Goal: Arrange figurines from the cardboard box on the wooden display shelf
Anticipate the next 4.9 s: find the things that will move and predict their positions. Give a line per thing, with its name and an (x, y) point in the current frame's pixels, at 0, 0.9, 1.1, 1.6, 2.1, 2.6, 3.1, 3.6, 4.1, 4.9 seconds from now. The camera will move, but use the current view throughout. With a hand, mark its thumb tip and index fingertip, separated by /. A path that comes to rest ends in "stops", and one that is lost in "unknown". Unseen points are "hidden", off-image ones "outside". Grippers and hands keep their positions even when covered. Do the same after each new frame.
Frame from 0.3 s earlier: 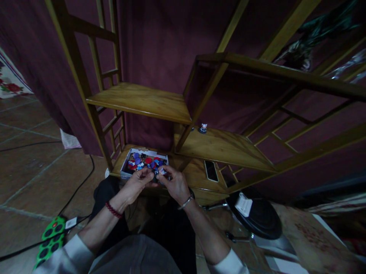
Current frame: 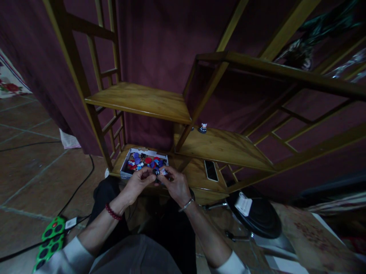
small white figurine on dark round base: (161, 173) (160, 173) (159, 173) (157, 172) (159, 170) (165, 171) (170, 169) (184, 168) (198, 162) (209, 157)
left hand: (157, 176)/(156, 173) (158, 179)/(157, 173) (157, 178)/(157, 169) (154, 176)/(155, 166) (156, 174)/(158, 167) (160, 175)/(162, 168) (166, 173)/(168, 166) (179, 170)/(180, 164) (195, 164)/(195, 158) (207, 160)/(208, 153)
right hand: (159, 175)/(159, 171) (159, 176)/(158, 172) (159, 175)/(158, 170) (158, 174)/(156, 168) (160, 173)/(158, 165) (165, 173)/(163, 165) (170, 172)/(169, 163) (183, 171)/(183, 164) (197, 169)/(197, 160) (206, 164)/(209, 154)

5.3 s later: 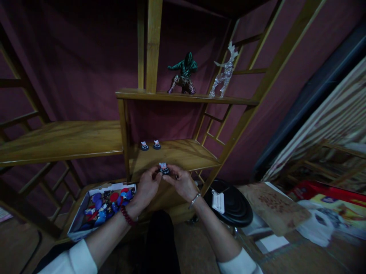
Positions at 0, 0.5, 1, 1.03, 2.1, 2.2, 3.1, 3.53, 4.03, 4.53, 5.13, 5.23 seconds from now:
small white figurine on dark round base: (164, 168) (170, 160) (171, 153) (171, 153) (173, 151) (172, 151) (171, 151) (172, 151) (174, 151) (181, 144) (184, 142) (184, 142)
left hand: (163, 174)/(164, 168) (169, 166)/(170, 160) (177, 160)/(173, 150) (177, 159)/(173, 150) (175, 158)/(174, 152) (175, 158)/(174, 151) (173, 157)/(171, 152) (172, 158)/(172, 151) (172, 157)/(174, 150) (178, 152)/(180, 144) (182, 152)/(182, 143) (182, 152)/(182, 143)
right hand: (163, 176)/(163, 166) (169, 167)/(169, 159) (172, 155)/(171, 152) (172, 155)/(171, 151) (177, 155)/(174, 150) (176, 155)/(174, 150) (174, 155)/(172, 151) (174, 157)/(171, 150) (176, 157)/(173, 150) (181, 150)/(181, 143) (184, 147)/(184, 140) (185, 147)/(184, 140)

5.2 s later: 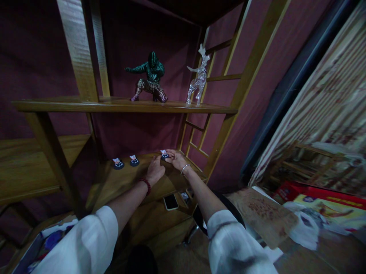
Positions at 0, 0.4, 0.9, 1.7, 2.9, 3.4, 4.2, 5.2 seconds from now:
left hand: (161, 168)/(163, 156) (163, 168)/(164, 158) (164, 168)/(163, 158) (166, 167)/(163, 159) (166, 168)/(163, 159) (163, 169)/(163, 161) (136, 172)/(139, 170) (137, 169)/(139, 167)

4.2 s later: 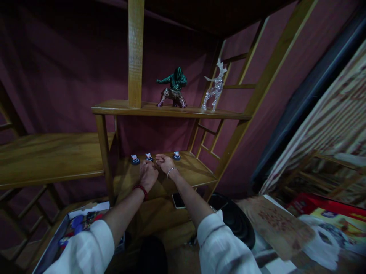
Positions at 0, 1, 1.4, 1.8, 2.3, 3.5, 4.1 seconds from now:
small white figurine on dark round base: (149, 158) (149, 157) (151, 156) (159, 156) (166, 157) stops
left hand: (152, 169)/(154, 167) (153, 166)/(154, 165) (152, 167)/(156, 165) (159, 168)/(165, 165) (166, 167)/(170, 165) stops
right hand: (157, 162)/(155, 157) (152, 164)/(151, 157) (154, 162)/(152, 157) (162, 161)/(160, 156) (169, 162)/(166, 157) (175, 161)/(180, 154) (176, 159)/(179, 152)

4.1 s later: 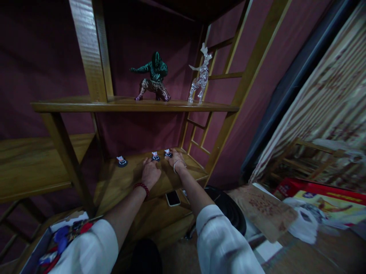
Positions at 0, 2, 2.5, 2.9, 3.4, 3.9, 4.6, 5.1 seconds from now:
small white figurine on dark round base: (122, 161) (122, 161) (122, 161) (122, 161) (122, 161) (131, 160) (140, 161) (136, 162)
left hand: (156, 169)/(159, 163) (149, 166)/(151, 165) (132, 171)/(124, 162) (123, 169)/(115, 157) (122, 168)/(118, 161) (127, 168)/(122, 158) unknown
right hand: (166, 157)/(169, 149) (152, 163)/(148, 160) (136, 168)/(135, 162) (132, 170)/(128, 155) (130, 171)/(127, 157) (140, 167)/(134, 157) (148, 165)/(143, 157) (147, 170)/(140, 158)

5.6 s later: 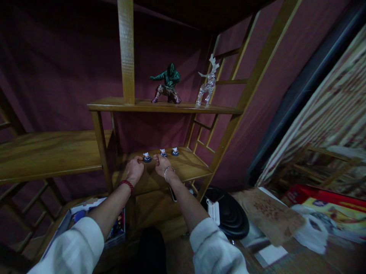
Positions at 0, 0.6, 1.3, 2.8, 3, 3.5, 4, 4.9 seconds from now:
right hand: (158, 164)/(153, 157) (157, 164)/(151, 157) (157, 164)/(151, 157) (160, 161)/(155, 158) (164, 159)/(160, 157) (164, 160)/(161, 159) (158, 162)/(153, 160) (158, 163)/(153, 160)

